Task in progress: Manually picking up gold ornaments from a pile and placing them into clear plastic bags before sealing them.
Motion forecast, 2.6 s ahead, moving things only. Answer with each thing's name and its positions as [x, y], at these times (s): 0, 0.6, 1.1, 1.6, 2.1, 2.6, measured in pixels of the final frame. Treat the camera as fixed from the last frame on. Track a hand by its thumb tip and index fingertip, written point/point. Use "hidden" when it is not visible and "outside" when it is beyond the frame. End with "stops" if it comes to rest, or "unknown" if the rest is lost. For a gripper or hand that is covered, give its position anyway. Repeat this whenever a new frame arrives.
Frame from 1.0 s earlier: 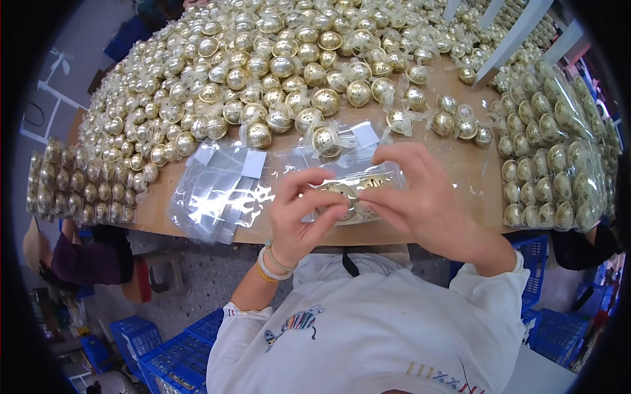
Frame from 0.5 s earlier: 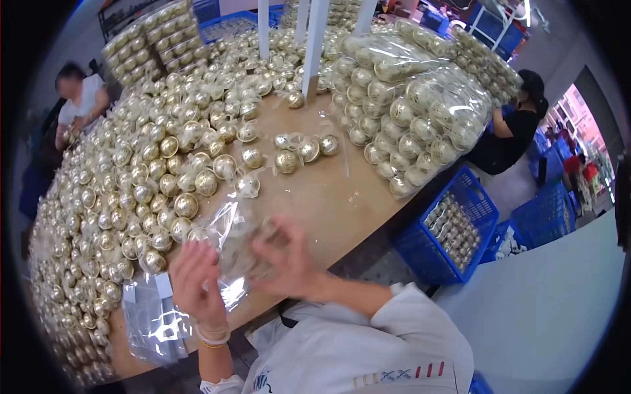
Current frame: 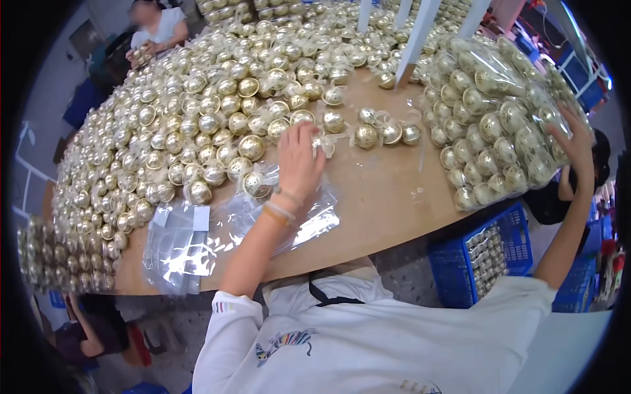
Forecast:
gold ball ornament with ribbon: [321, 147] [328, 152] [415, 148] stops
empty clear plastic bag: [288, 215] [288, 215] [288, 215] [281, 225] [286, 228] [279, 226]
left hand: [320, 153]/[311, 131] [311, 215]/[309, 212] [266, 230]/[262, 215] [296, 193]/[277, 179] [317, 221]/[306, 220] [292, 219]/[279, 194]
right hand: [553, 124]/[556, 101] [319, 165]/[329, 136] [342, 187]/[357, 166] [320, 210]/[315, 210] [324, 229]/[298, 229] [323, 218]/[316, 213]

